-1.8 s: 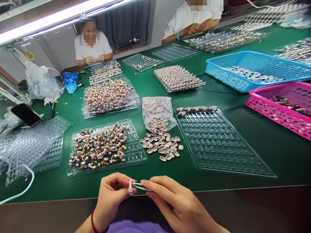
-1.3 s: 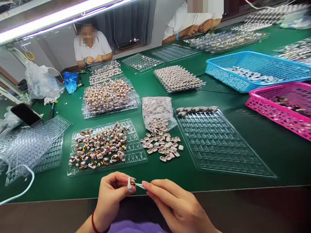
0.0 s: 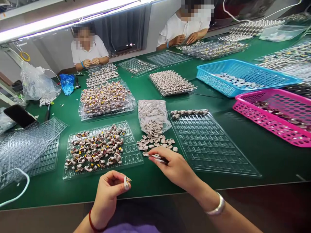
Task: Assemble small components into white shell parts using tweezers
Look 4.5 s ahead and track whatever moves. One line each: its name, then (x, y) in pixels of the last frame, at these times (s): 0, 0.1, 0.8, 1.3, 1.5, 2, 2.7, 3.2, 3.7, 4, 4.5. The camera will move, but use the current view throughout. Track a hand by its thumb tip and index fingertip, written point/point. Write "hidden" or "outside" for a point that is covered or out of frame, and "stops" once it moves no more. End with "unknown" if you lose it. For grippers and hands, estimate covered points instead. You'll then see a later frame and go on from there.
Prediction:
white-tipped tweezers: (161, 159) (163, 166) (155, 196) (161, 191) (160, 187) (157, 188) (156, 189) (155, 189) stops
white earbud shell with wiring: (126, 183) (127, 184) (131, 191) (129, 189) (129, 188) (129, 188) (133, 184) (133, 184) (134, 185) (134, 186) (134, 188)
small white cover cap: hidden (148, 158) (134, 185) (138, 183) (138, 185) (135, 187) (134, 186) (134, 186) (134, 187) (134, 188) (133, 190)
left hand: (131, 186)/(124, 183) (132, 187)/(125, 183) (137, 197)/(129, 191) (134, 194)/(127, 188) (134, 193)/(127, 187) (134, 191)/(130, 186) (135, 190)/(130, 182) (134, 189)/(130, 182) (135, 194)/(131, 188) (135, 194)/(132, 189) (135, 197)/(133, 191)
right hand: (152, 157)/(147, 156) (151, 160)/(144, 156) (137, 187)/(134, 188) (139, 187)/(137, 183) (139, 187)/(137, 183) (135, 190)/(134, 186) (135, 188)/(133, 187) (134, 187)/(132, 187) (133, 191)/(132, 191) (132, 191)/(132, 191) (134, 193)/(133, 195)

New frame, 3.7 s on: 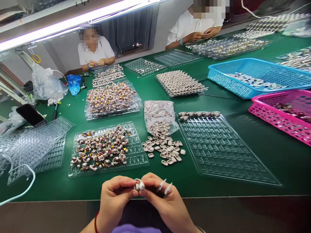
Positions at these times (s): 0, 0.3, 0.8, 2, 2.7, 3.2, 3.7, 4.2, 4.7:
white-tipped tweezers: (162, 190) (163, 191) (161, 192) (159, 195) (163, 198) (160, 194) (165, 197) (161, 211) (165, 223)
white earbud shell with wiring: (139, 185) (139, 186) (139, 188) (138, 191) (139, 193) (140, 196) (144, 197) (147, 205) (154, 212)
small white cover cap: (139, 187) (139, 188) (139, 190) (137, 193) (138, 195) (139, 199) hidden hidden hidden
left hand: (140, 194)/(136, 187) (140, 194)/(137, 188) (140, 197)/(138, 191) (138, 200)/(137, 195) (140, 203)/(137, 197) (140, 201)/(142, 203) (140, 196)/(139, 188) (145, 215)/(137, 184) (146, 221)/(143, 191)
right hand: (138, 190)/(137, 191) (137, 190)/(137, 191) (140, 192)/(138, 195) (138, 194)/(138, 198) (137, 198)/(138, 202) (137, 203)/(144, 206) (144, 191)/(143, 190) (144, 200)/(134, 198) (150, 207)/(140, 200)

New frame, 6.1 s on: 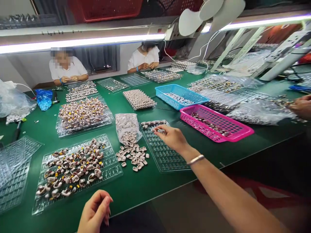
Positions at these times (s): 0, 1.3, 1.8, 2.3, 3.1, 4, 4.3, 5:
white-tipped tweezers: (161, 131) (112, 180) (121, 176) (124, 179) (131, 187) (133, 202) (135, 209) (136, 214)
white earbud shell with wiring: (98, 173) (98, 181) (103, 179) (106, 182) (109, 193) (105, 199) (104, 202) (105, 209)
left hand: (108, 196)/(111, 204) (95, 193)/(96, 191) (103, 180)/(107, 175) (102, 184)/(106, 181) (113, 195)/(112, 191) (113, 201)/(114, 196) (112, 203)/(114, 197) (109, 206)/(116, 205)
right hand: (153, 131)/(153, 130) (113, 174)/(101, 179) (113, 174)/(109, 176) (119, 177)/(112, 177) (120, 186)/(111, 185) (117, 199)/(114, 198) (120, 201)/(113, 203) (120, 206)/(114, 212)

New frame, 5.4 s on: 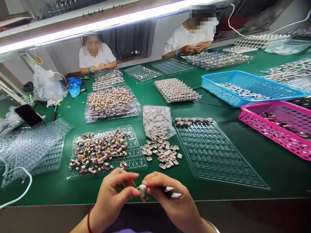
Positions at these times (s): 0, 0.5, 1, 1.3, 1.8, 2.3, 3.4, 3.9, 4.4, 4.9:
white-tipped tweezers: (168, 192) (164, 200) (159, 194) (157, 187) (154, 172) (157, 181) (149, 182) (147, 186) (147, 178) (150, 182)
white earbud shell with wiring: (143, 191) (139, 181) (140, 181) (143, 186) (144, 188) (141, 185) (136, 186) (134, 187) (137, 185) (138, 189)
left hand: (143, 194)/(142, 182) (139, 185)/(137, 184) (138, 186)/(139, 184) (136, 188)/(142, 186) (140, 190)/(146, 187) (134, 187)/(142, 183) (135, 190)/(137, 188) (134, 190)/(137, 191) (147, 208)/(141, 187) (137, 188)/(139, 185)
right hand: (147, 186)/(146, 191) (144, 189)/(144, 188) (147, 185)/(140, 186) (149, 186)/(146, 192) (144, 191)/(146, 188) (140, 184)/(143, 184) (139, 186)/(142, 193) (139, 189)/(143, 197) (141, 187)/(139, 184) (141, 186)/(141, 189)

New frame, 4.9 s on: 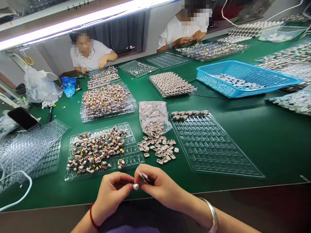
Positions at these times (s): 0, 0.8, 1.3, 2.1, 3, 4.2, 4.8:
white-tipped tweezers: (147, 179) (154, 184) (153, 187) (155, 185) (152, 185) (161, 206) (165, 217)
white earbud shell with wiring: (136, 186) (132, 185) (132, 185) (132, 184) (131, 183) (141, 201) (143, 207)
left hand: (134, 186)/(136, 183) (128, 184)/(134, 182) (128, 184)/(133, 181) (128, 184)/(133, 182) (128, 183)/(132, 181) (140, 200)/(136, 193) (143, 205)/(136, 195)
right hand: (138, 183)/(138, 186) (142, 184)/(138, 186) (143, 194)/(135, 186) (143, 187)/(137, 187) (140, 191)/(136, 189) (147, 194)/(142, 202) (152, 206)/(143, 206)

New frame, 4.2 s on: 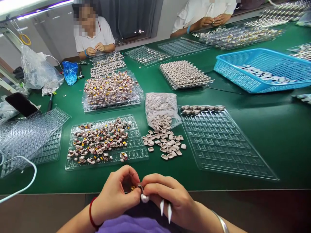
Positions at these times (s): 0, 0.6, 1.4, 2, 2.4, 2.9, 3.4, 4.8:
white-tipped tweezers: (165, 203) (169, 214) (171, 212) (170, 213) (171, 213) (167, 220) (155, 183) (149, 185)
white earbud shell with wiring: (143, 195) (145, 202) (146, 200) (146, 199) (146, 199) (145, 200) (131, 180) (133, 182)
left hand: (142, 194)/(138, 187) (145, 199)/(138, 188) (145, 198)/(139, 194) (146, 199)/(143, 192) (145, 201)/(146, 193) (144, 197)/(145, 192) (135, 183)/(131, 181) (136, 185)/(131, 180)
right hand: (151, 189)/(145, 197) (155, 201)/(145, 201) (154, 197)/(146, 201) (155, 196)/(146, 197) (156, 197)/(147, 198) (157, 202)/(141, 193) (154, 185)/(142, 177) (153, 187)/(141, 179)

